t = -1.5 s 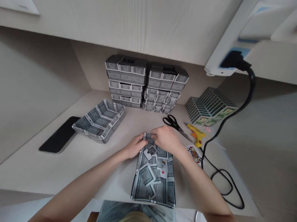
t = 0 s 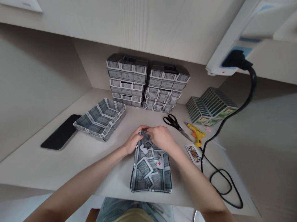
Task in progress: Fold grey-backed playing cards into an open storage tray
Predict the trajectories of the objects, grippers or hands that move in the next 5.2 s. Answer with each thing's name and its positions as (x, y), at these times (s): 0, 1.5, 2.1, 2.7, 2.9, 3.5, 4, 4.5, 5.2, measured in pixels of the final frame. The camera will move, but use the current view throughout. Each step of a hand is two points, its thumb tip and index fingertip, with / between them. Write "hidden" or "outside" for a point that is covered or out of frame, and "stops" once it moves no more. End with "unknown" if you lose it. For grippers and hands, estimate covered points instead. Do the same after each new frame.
open tray of grey playing cards holding card pieces: (151, 163) (154, 167) (154, 166) (153, 165) (154, 165) (155, 159) (154, 159) (151, 155) (151, 155)
folded grey-backed card piece: hidden hidden hidden hidden hidden hidden hidden (156, 146) (156, 121)
left hand: (143, 137)/(149, 129) (143, 137)/(149, 129) (144, 139)/(150, 131) (144, 139)/(150, 130) (144, 139)/(151, 130) (144, 135)/(148, 130) (143, 134)/(148, 129) (141, 130)/(146, 127) (142, 130)/(146, 121)
right hand: (150, 134)/(147, 135) (148, 134)/(146, 132) (147, 134)/(145, 134) (156, 133)/(152, 134) (156, 133)/(152, 135) (157, 135)/(154, 136) (155, 141)/(150, 141) (154, 143)/(156, 143) (163, 125)/(157, 122)

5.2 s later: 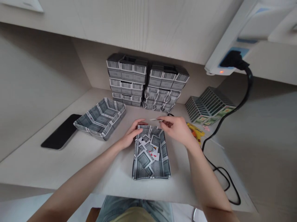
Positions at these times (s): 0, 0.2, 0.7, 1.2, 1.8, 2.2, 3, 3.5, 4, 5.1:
folded grey-backed card piece: (156, 120) (161, 120) (163, 120) (163, 118) (162, 125) (163, 126) (159, 128) stops
left hand: (142, 129)/(146, 121) (144, 141)/(148, 123) (137, 162)/(149, 132) (138, 160)/(151, 133) (145, 138)/(151, 129) (145, 137)/(151, 128) (145, 138)/(148, 123) (146, 139)/(149, 126) (142, 141)/(148, 127) (141, 142)/(147, 128)
right hand: (163, 124)/(157, 121) (168, 120)/(159, 117) (166, 118)/(162, 120) (166, 120)/(161, 119) (166, 125)/(162, 124) (166, 125)/(162, 126) (158, 129)/(156, 129) (159, 130)/(159, 132) (156, 129)/(155, 130) (159, 128)/(156, 128)

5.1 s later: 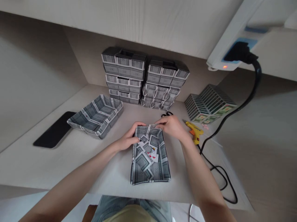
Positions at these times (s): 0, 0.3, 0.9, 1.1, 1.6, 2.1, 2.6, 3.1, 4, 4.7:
open tray of grey playing cards holding card pieces: (150, 155) (150, 155) (150, 156) (150, 156) (150, 156) (150, 156) (150, 156) (150, 156) (151, 156) (144, 153)
folded grey-backed card piece: (157, 127) (157, 127) (157, 130) (156, 129) (156, 129) (156, 129) (156, 129) (157, 130) (159, 130) (166, 127)
left hand: (139, 141)/(145, 127) (139, 142)/(145, 127) (140, 140)/(145, 126) (140, 140)/(145, 127) (140, 139)/(145, 128) (140, 140)/(145, 128) (141, 139)/(145, 129) (141, 139)/(145, 129) (142, 137)/(146, 128) (139, 132)/(142, 123)
right hand: (156, 126)/(154, 127) (156, 126)/(154, 126) (157, 129)/(156, 130) (158, 127)/(153, 128) (158, 128)/(154, 129) (158, 127)/(153, 129) (158, 127)/(154, 129) (160, 129)/(154, 130) (160, 130)/(159, 130) (166, 127)/(162, 124)

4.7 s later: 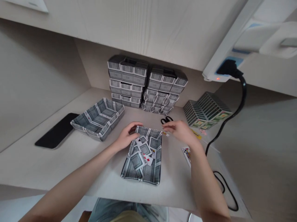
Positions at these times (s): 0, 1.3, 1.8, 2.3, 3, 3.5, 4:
open tray of grey playing cards holding card pieces: (143, 155) (154, 147) stops
folded grey-backed card piece: (165, 131) (148, 134) (142, 132) (143, 132) (147, 130) stops
left hand: (139, 134)/(143, 126) (138, 128)/(140, 123) (141, 131)/(143, 128) (141, 127)/(144, 128) (138, 129)/(141, 129) (139, 129)/(141, 128) (141, 132)/(144, 130)
right hand: (166, 130)/(161, 128) (152, 132)/(148, 132) (145, 148)/(144, 140) (145, 152)/(145, 141) (151, 134)/(151, 131) (151, 130)/(149, 129) (153, 129)/(150, 129)

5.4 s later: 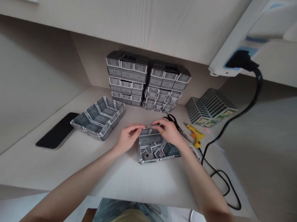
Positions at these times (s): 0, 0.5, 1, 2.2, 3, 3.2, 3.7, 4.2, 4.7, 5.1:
left hand: (142, 129)/(146, 129) (143, 133)/(147, 129) (144, 135)/(149, 127) (141, 132)/(144, 128) (144, 140)/(146, 127) stops
right hand: (154, 127)/(152, 125) (153, 126)/(151, 125) (153, 125)/(151, 126) (153, 128)/(148, 128) (151, 129)/(142, 126) stops

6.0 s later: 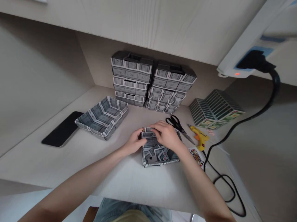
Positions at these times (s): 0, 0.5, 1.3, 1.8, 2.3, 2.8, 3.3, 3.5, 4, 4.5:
folded grey-backed card piece: (148, 133) (149, 133) (148, 134) (148, 133) (150, 134) (150, 135) (149, 135) (149, 135) (149, 136) (154, 136)
left hand: (146, 141)/(150, 136) (146, 141)/(150, 136) (146, 141)/(151, 128) (147, 144)/(151, 128) (147, 144)/(153, 128) (148, 145)/(152, 130) (147, 144)/(152, 127) (147, 145)/(152, 127) (150, 141)/(153, 128) (150, 133)/(155, 133)
right hand: (153, 130)/(148, 130) (154, 130)/(149, 130) (152, 131)/(146, 129) (150, 131)/(144, 130) (157, 131)/(147, 130) (155, 131)/(149, 132) (153, 133)/(151, 135) (155, 133)/(150, 134) (155, 136)/(150, 136) (163, 131)/(158, 134)

